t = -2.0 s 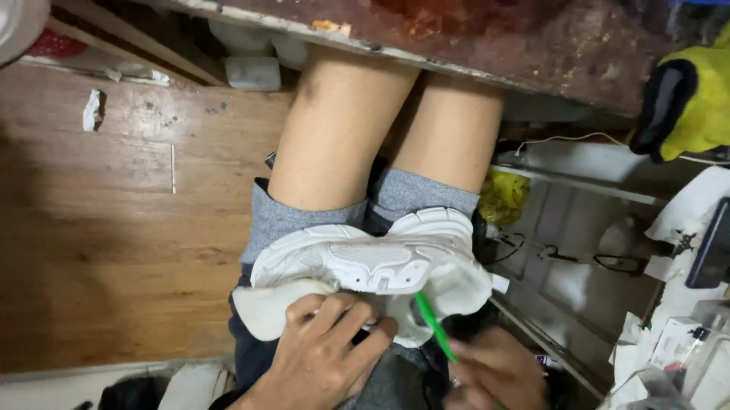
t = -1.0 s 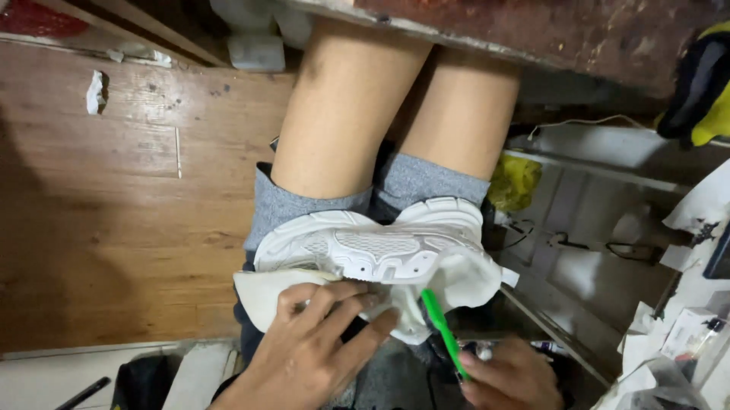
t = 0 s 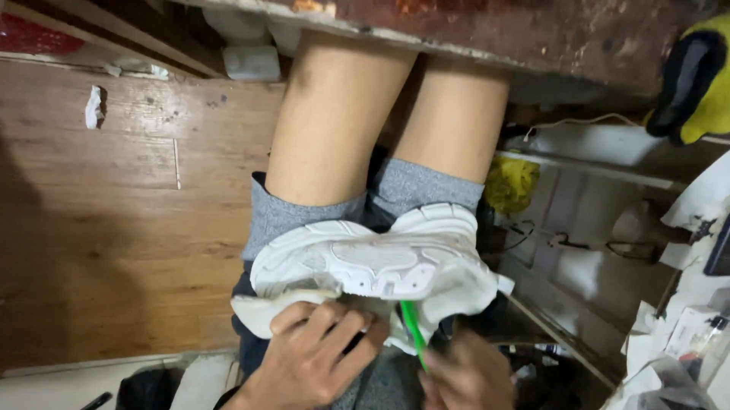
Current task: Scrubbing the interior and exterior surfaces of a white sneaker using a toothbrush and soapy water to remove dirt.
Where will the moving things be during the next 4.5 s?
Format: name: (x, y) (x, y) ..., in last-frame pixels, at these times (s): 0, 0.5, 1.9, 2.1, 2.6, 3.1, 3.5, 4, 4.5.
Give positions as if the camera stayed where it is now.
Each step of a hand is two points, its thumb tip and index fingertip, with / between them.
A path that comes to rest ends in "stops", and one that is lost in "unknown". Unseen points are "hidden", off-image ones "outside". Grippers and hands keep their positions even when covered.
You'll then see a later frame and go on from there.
white sneaker: (371, 271) (372, 272) (371, 261) (374, 264) (370, 262) (368, 264) (379, 271) (383, 267) (392, 264)
green toothbrush: (420, 351) (414, 349) (446, 343) (450, 351) (425, 339) (461, 354) (464, 384) (536, 361) (512, 288)
left hand: (374, 338)/(385, 324) (373, 333)/(385, 325) (382, 323)/(392, 311) (383, 330)/(396, 314) (379, 332)/(391, 320) (377, 330)/(386, 317) (382, 324)/(385, 311) (395, 319)/(384, 307) (394, 320)/(394, 318)
right hand: (424, 370)/(433, 365) (423, 392)/(426, 374) (453, 363)/(450, 354) (447, 359)/(445, 348) (424, 351)/(433, 353) (469, 379)/(475, 377) (484, 404)/(473, 388) (567, 382)/(546, 360) (527, 295)/(534, 272)

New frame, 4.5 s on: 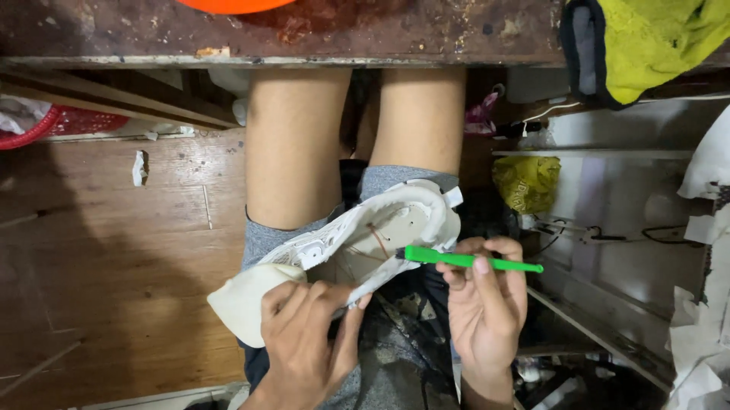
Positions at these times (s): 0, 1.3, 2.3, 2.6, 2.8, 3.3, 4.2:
white sneaker: (348, 251) (349, 226) (344, 230) (342, 230) (343, 228) (344, 230) (352, 225)
green toothbrush: (470, 261) (475, 251) (478, 229) (475, 231) (475, 223) (476, 221) hidden
left hand: (358, 299)/(353, 296) (375, 286)/(357, 284) (380, 289)/(361, 273) (376, 289)/(361, 273) (377, 286)/(361, 273) (378, 286)/(361, 274) (382, 279)/(366, 274)
right hand: (482, 264)/(487, 243) (463, 254)/(469, 247) (450, 236)/(456, 231) (437, 241)/(447, 235) (443, 236)/(449, 230) (438, 235)/(446, 230) (451, 140)/(441, 133)

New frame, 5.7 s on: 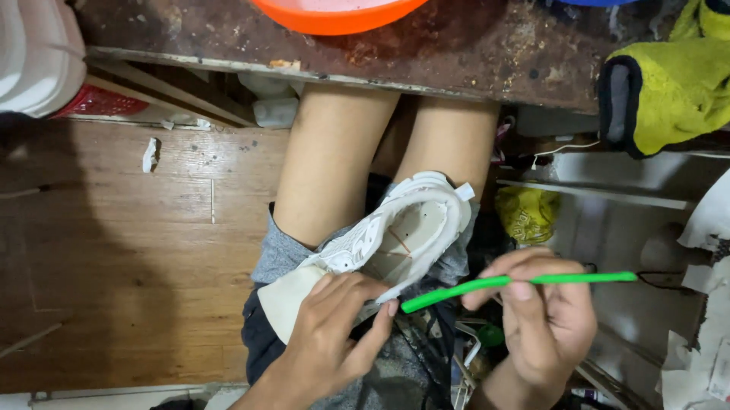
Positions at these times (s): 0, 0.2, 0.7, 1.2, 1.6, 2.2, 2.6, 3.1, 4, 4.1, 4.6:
white sneaker: (371, 251) (367, 251) (364, 251) (366, 249) (372, 245) (375, 237) (382, 241) (382, 239) (370, 253) stops
green toothbrush: (516, 280) (485, 298) (475, 288) (478, 266) (503, 258) (459, 270) (484, 258) (472, 280) (523, 289) (500, 311) (488, 293)
left hand: (394, 310)/(390, 293) (383, 315)/(383, 295) (389, 313)/(384, 298) (388, 306)/(380, 301) (392, 307)/(382, 305) (389, 306)/(382, 298) (396, 300)/(388, 300) (393, 309)/(387, 312) (389, 304)/(376, 325) (388, 304)/(374, 330) (391, 304)/(380, 323)
right hand: (515, 287)/(519, 273) (481, 296)/(483, 291) (472, 283)/(476, 268) (476, 265)/(478, 250) (480, 267)/(484, 248) (461, 270)/(455, 248) (468, 270)/(464, 245) (461, 282)/(463, 260) (496, 297)/(494, 297) (488, 308)/(480, 306) (485, 296)/(497, 275)

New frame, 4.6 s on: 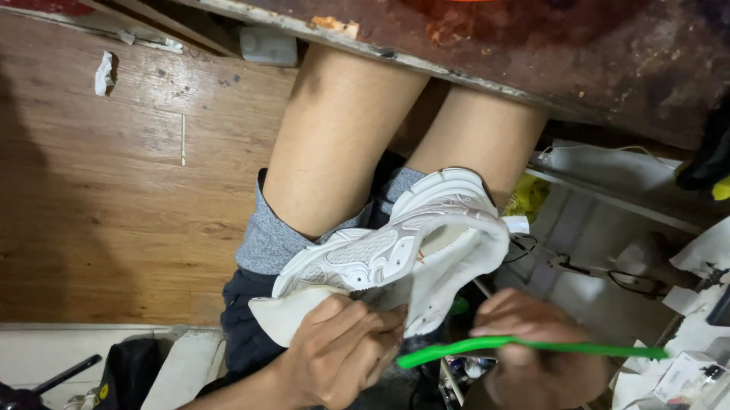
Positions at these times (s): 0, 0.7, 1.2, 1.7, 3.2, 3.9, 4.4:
white sneaker: (388, 257) (404, 261) (418, 260) (423, 254) (395, 257) (397, 261) (402, 267)
green toothbrush: (530, 345) (515, 271) (516, 272) (532, 280) (488, 353) (472, 378) (459, 392)
left hand: (405, 324)/(389, 344) (416, 335)/(414, 323) (429, 334)/(415, 346) (426, 334)/(416, 345) (423, 325)/(420, 336) (418, 337)/(418, 340) (422, 343)/(428, 339)
right hand: (523, 345)/(547, 328) (529, 266)/(529, 245) (522, 272)/(522, 249) (535, 279)/(535, 264) (498, 381)/(488, 348) (473, 393)/(483, 383) (472, 401)/(485, 409)

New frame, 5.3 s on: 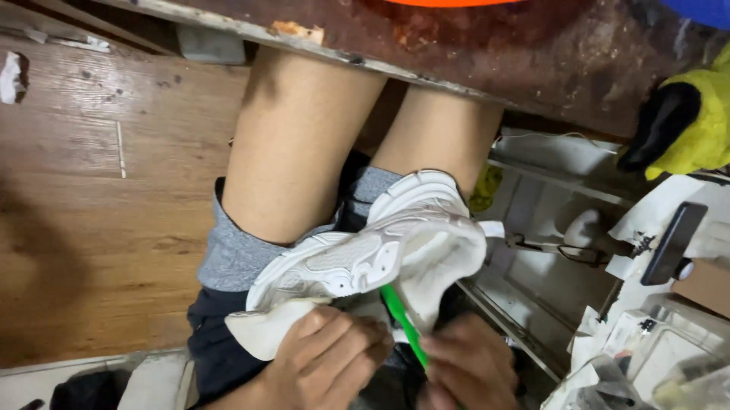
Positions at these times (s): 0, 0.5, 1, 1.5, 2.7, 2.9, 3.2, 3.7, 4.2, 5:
white sneaker: (365, 262) (361, 265) (353, 261) (375, 255) (385, 268) (390, 258) (400, 285) (597, 250) stops
green toothbrush: (415, 342) (437, 326) (462, 309) (492, 281) (620, 291) (701, 280) outside hidden hidden hidden
left hand: (385, 344)/(381, 349) (378, 342)/(378, 344) (384, 328)/(370, 344) (404, 329)/(400, 316) (423, 348)/(432, 342) (425, 339)/(439, 330) (447, 315)/(435, 343) unknown
right hand: (446, 391)/(439, 360) (434, 327)/(432, 310) (466, 314)/(451, 300) (523, 273)/(510, 272) (610, 281)/(609, 272) (675, 273)/(673, 270) outside unknown

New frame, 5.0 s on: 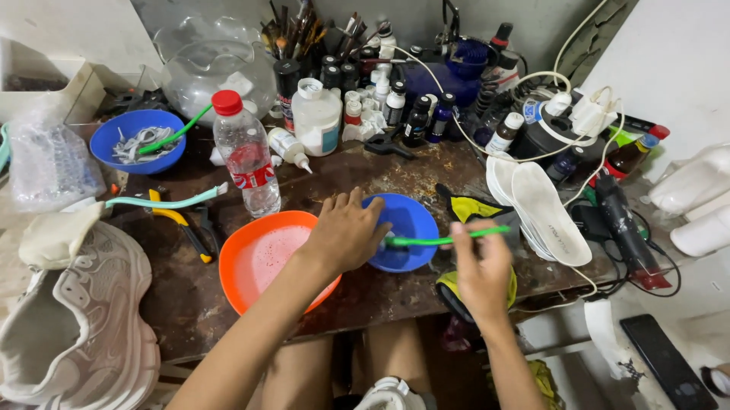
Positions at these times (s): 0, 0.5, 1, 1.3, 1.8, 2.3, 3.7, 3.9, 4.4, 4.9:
white sneaker: (390, 396) (390, 396) outside outside outside outside stops
green toothbrush: (447, 239) (454, 260) outside outside outside outside outside outside outside outside
left hand: (385, 225)/(372, 204) (368, 379)/(357, 361) outside outside outside outside outside outside outside outside
right hand: (455, 232)/(457, 232) (472, 253)/(474, 254) outside outside outside outside outside outside outside outside

